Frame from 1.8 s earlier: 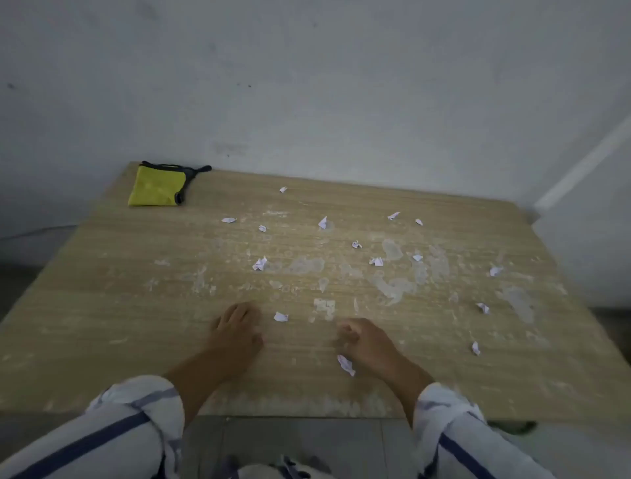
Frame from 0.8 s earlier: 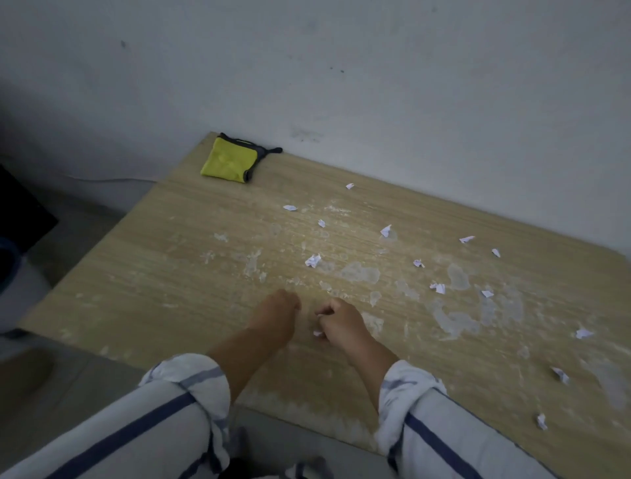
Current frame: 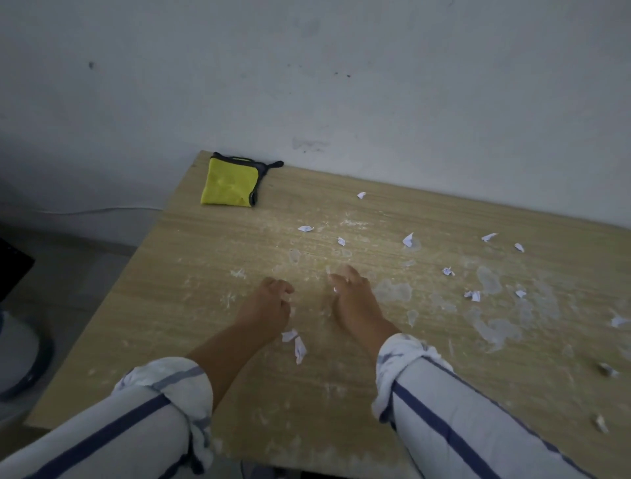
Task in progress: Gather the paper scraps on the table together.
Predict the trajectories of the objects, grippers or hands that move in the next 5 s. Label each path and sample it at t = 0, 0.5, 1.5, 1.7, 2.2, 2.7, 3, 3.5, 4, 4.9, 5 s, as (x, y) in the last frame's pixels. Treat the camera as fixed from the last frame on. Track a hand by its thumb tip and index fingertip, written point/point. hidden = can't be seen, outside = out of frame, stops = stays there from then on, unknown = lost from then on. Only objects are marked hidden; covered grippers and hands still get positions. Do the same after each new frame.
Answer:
crumpled white paper scrap: (335, 287) (337, 270) hidden hidden hidden hidden hidden hidden hidden hidden hidden
left hand: (283, 296)/(291, 286) (302, 240)/(312, 221) (291, 314)/(303, 315) (288, 335)/(299, 330) (301, 352)/(298, 312) (393, 378)/(377, 360) (427, 349)/(404, 333) (428, 335)/(408, 315) (412, 264)/(413, 243) (359, 197)/(360, 189) (360, 198)/(361, 198)
right hand: (347, 295)/(332, 272) (346, 272)/(336, 272) (307, 323)/(298, 323) (296, 351)/(294, 319) (324, 348)/(323, 314) (413, 364)/(412, 353) (447, 345)/(443, 334) (476, 307)/(460, 300) (450, 274)/(441, 273) (397, 234)/(387, 241) (396, 238)/(387, 239)

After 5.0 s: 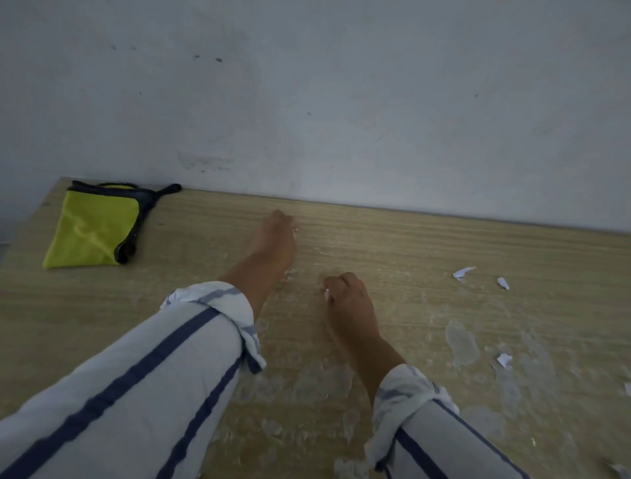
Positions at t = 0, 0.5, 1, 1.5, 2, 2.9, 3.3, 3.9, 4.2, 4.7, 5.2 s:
crumpled white paper scrap: (620, 470) (620, 470) (620, 470) (620, 470) (620, 470) (620, 470) (620, 470) (620, 470) (615, 464) (560, 445) (495, 422)
left hand: (288, 230)/(293, 227) (285, 320)/(290, 316) (177, 446)/(183, 441) outside/(161, 473) outside/(163, 452) outside outside/(444, 477) outside/(519, 457) outside/(580, 439) (504, 372)/(509, 340) (465, 389)/(477, 381)
right hand: (332, 294)/(323, 291) (304, 329)/(292, 325) (218, 469)/(206, 454) outside outside/(159, 469) outside outside outside outside/(624, 461) (578, 451)/(563, 440) (511, 434)/(498, 421)

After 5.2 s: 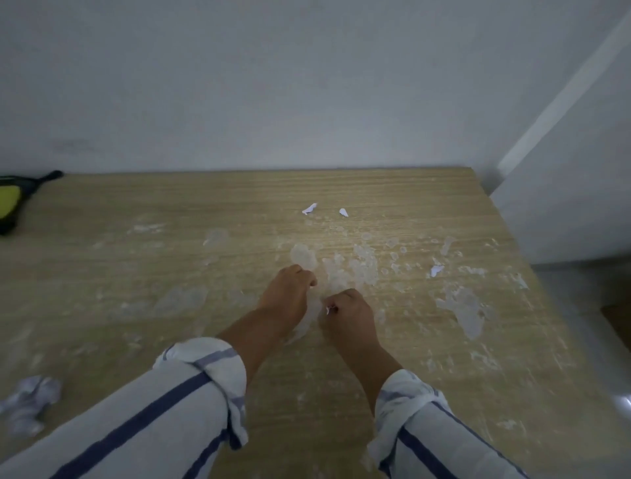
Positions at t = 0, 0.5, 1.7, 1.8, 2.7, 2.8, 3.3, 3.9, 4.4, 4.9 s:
crumpled white paper scrap: (327, 310) (158, 349) hidden hidden hidden hidden hidden hidden hidden hidden
left hand: (298, 287)/(311, 281) (112, 342)/(126, 332) outside/(40, 358) outside/(42, 352) (290, 349)/(281, 333) (312, 342)/(302, 324) (380, 307)/(366, 276) (365, 270)/(351, 245) (311, 214)/(318, 206) (297, 243)/(306, 237)
right hand: (330, 312)/(325, 307) (162, 340)/(154, 344) (42, 400)/(53, 357) (48, 400)/(60, 352) (304, 337)/(315, 323) (324, 331)/(334, 309) (386, 301)/(393, 282) (388, 264)/(382, 267) (348, 214)/(341, 210) (332, 239)/(324, 240)

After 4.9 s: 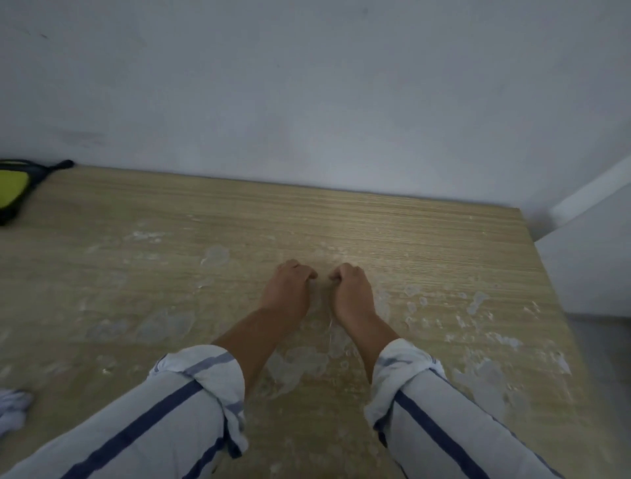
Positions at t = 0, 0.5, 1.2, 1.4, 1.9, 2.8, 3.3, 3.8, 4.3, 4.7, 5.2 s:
left hand: (301, 277)/(312, 270) (169, 314)/(188, 304) outside outside/(2, 391) outside (64, 464)/(87, 416) (46, 449)/(61, 384) (42, 423)/(64, 389) (48, 369)/(59, 374) outside outside
right hand: (341, 278)/(332, 277) (205, 327)/(191, 336) outside outside/(6, 380) outside/(9, 372) (107, 388)/(126, 361) (105, 379)/(108, 377) (100, 383)/(90, 387) (63, 380)/(62, 392) outside outside

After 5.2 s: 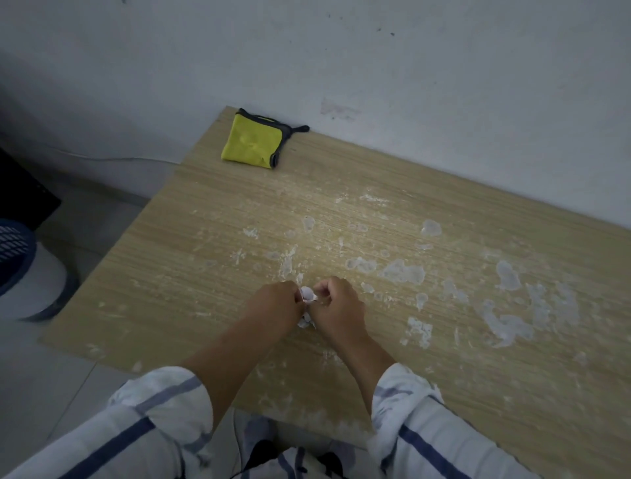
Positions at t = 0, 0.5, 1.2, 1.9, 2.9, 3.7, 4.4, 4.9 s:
left hand: (300, 299)/(300, 302) (301, 298)/(297, 299) (347, 327)/(356, 309) (396, 321)/(387, 286) (347, 259)/(324, 231) (330, 229)/(330, 229) (332, 231)/(329, 237) (323, 229)/(324, 234)
right hand: (307, 299)/(314, 295) (317, 297)/(310, 299) (365, 319)/(363, 307) (407, 324)/(406, 312) (352, 237)/(353, 224) (355, 239)/(351, 227) (355, 233)/(352, 230) (356, 245)/(350, 240)

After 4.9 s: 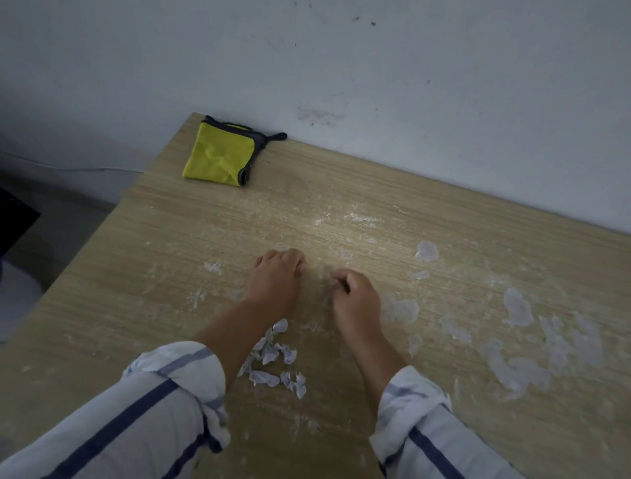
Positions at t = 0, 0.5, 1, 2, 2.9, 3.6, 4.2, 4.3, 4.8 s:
pale yellow-green scrap: hidden (294, 305) (268, 334) (266, 341) stops
left hand: (297, 261)/(300, 266) (277, 318)/(279, 314) (238, 368)/(249, 318) (242, 373)/(250, 315) (389, 414)/(374, 386) (450, 386)/(425, 328) (485, 392)/(464, 341) (490, 396)/(471, 347) (481, 370)/(463, 323)
right hand: (336, 280)/(329, 273) (288, 315)/(287, 298) (265, 340)/(257, 327) (281, 340)/(269, 329) (416, 385)/(412, 369) (461, 384)/(456, 365) (510, 398)/(499, 380) (513, 400)/(501, 383) (522, 407)/(505, 387)

